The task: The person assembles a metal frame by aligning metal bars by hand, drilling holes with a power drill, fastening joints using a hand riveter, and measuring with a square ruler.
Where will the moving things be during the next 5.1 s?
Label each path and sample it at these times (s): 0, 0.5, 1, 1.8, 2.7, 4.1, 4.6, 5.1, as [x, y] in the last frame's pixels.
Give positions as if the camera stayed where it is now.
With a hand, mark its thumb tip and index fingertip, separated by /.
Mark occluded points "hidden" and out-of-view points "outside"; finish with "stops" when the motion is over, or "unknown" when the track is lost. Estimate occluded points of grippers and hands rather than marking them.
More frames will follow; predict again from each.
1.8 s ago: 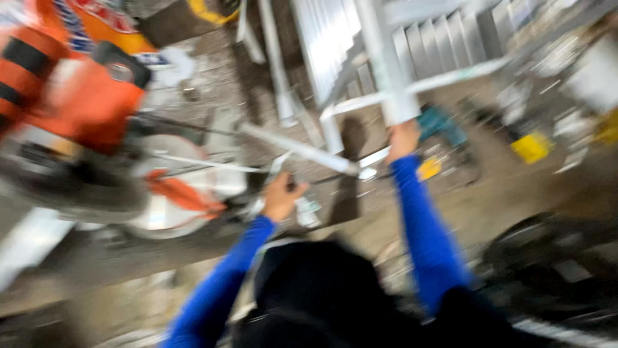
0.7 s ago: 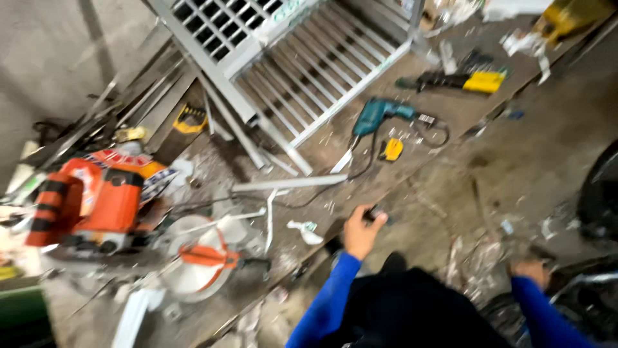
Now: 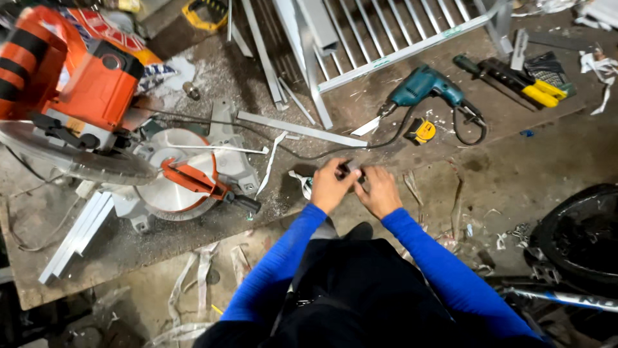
small black plastic piece: [345, 171] [325, 115] [324, 115] [325, 119] [324, 119] hidden hidden hidden
left hand: [358, 173]/[347, 160] [320, 108]/[296, 93] [322, 104]/[309, 88] [323, 101]/[308, 84] [323, 103]/[309, 86] [312, 102]/[308, 89] [314, 106]/[310, 89] [328, 107]/[312, 88]
right hand: [353, 185]/[362, 170] [320, 112]/[328, 111] [320, 114]/[325, 108] [321, 119]/[329, 115] [321, 119]/[327, 115] [309, 96]/[318, 94] [320, 101]/[329, 102] [324, 122]/[333, 116]

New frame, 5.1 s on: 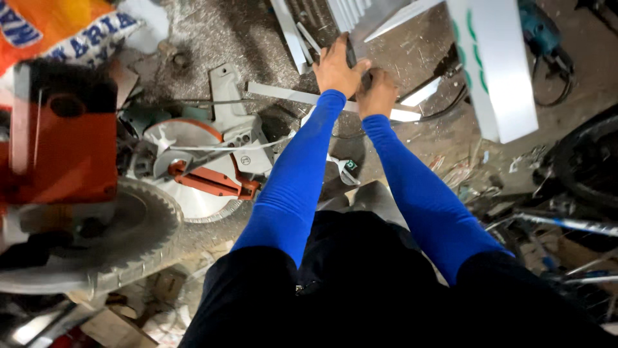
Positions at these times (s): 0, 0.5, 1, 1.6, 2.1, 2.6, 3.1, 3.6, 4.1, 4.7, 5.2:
teal power drill: [539, 34] [539, 34] [539, 34] [539, 34] [539, 34] [539, 34] [539, 34] [539, 34] [539, 34] [527, 21] [542, 43]
left hand: [368, 65]/[344, 32] [369, 66]/[343, 35] [369, 64]/[344, 34] [349, 54]/[344, 34] [366, 60]/[341, 31] [366, 61]/[343, 32] [367, 61]/[343, 31] [351, 52]/[346, 31] [355, 60]/[349, 30] [357, 62]/[337, 44] [366, 66]/[344, 43]
right hand: [359, 82]/[371, 73] [358, 81]/[369, 70] [358, 80]/[372, 62] [352, 45]/[362, 41] [359, 77]/[368, 67] [358, 73]/[368, 68] [357, 72]/[366, 67] [351, 49]/[366, 39] [362, 40]/[378, 31] [515, 35]/outside [509, 45]/[498, 50]

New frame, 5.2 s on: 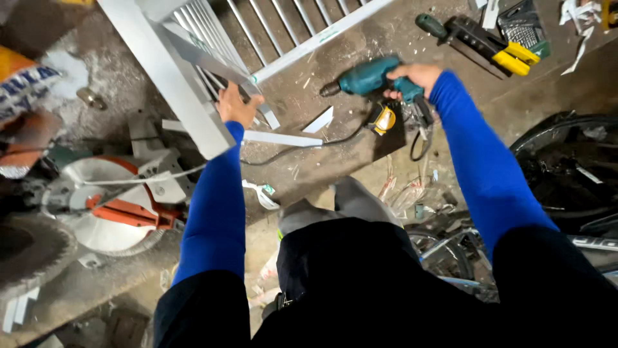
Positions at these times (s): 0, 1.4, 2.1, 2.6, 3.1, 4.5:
teal power drill: [375, 77] [280, 120] [277, 118] [281, 117] [280, 116] [273, 115]
left hand: [263, 101]/[242, 83] [275, 97]/[254, 76] stops
right hand: [390, 78]/[386, 82] [306, 143]/[313, 144] [305, 140]/[308, 139] [310, 137]/[316, 137] [309, 134]/[318, 123] [301, 128]/[316, 119]

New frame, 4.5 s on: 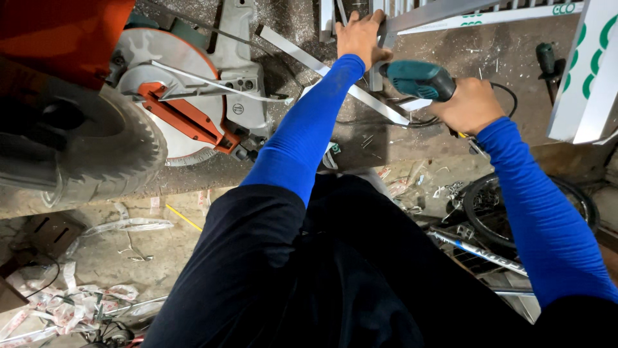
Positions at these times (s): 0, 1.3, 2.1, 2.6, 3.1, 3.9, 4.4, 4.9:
teal power drill: [421, 80] [419, 79] [415, 78] [417, 80] [416, 81] [415, 79] [415, 82] [403, 81]
right hand: [433, 106]/[446, 102] [428, 105]/[442, 100] [425, 105]/[441, 94] [427, 106]/[448, 99] [427, 106]/[444, 101] [427, 104]/[446, 99] [428, 107]/[446, 102] [419, 113]/[435, 97]

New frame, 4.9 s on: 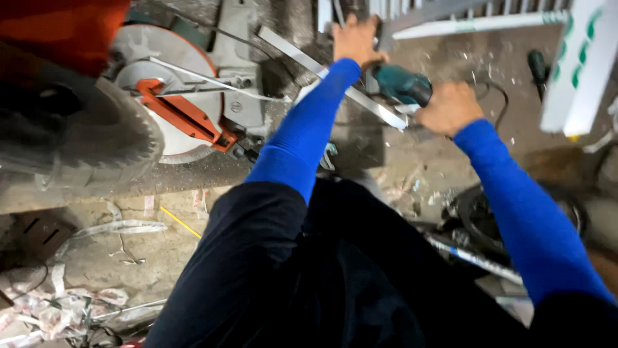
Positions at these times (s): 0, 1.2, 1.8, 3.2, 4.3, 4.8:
teal power drill: [403, 85] [513, 118] [513, 123] [502, 116] stops
yellow plastic container: hidden outside outside outside [509, 59] [511, 66]
left hand: [388, 62]/[377, 27] [358, 64]/[344, 40] [356, 69]/[331, 45] [343, 72]/[320, 49] [364, 62]/[345, 41] [359, 61]/[337, 46]
right hand: [419, 116]/[434, 102] [507, 129]/[487, 130] [513, 131]/[506, 146] [570, 134]/[580, 129] [481, 77]/[483, 77] [482, 81]/[485, 85]

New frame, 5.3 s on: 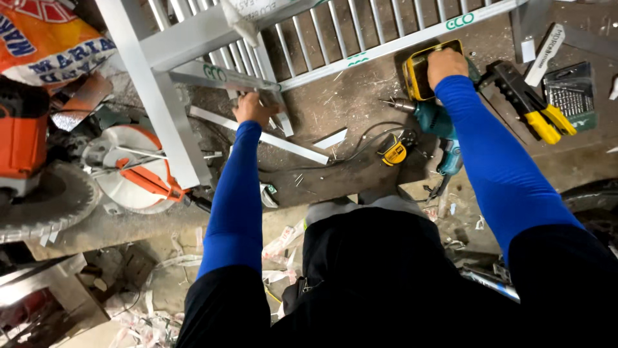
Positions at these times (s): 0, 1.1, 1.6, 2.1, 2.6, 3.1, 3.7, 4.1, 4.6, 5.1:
left hand: [279, 109]/[260, 100] [294, 106]/[271, 77] [290, 107]/[270, 77] [289, 106]/[271, 77] [290, 107]/[270, 77] [290, 106]/[271, 77] [288, 108]/[266, 77] [285, 110]/[265, 78] [293, 102]/[279, 77] [298, 105]/[281, 93]
right hand: [435, 62]/[436, 63] [306, 130]/[310, 128] [292, 121]/[293, 119] [288, 119]/[289, 116] [284, 121]/[287, 120] [282, 122]/[282, 120] [289, 120]/[291, 116] [282, 125]/[290, 116] [429, 132]/[432, 133] [534, 110]/[582, 75]

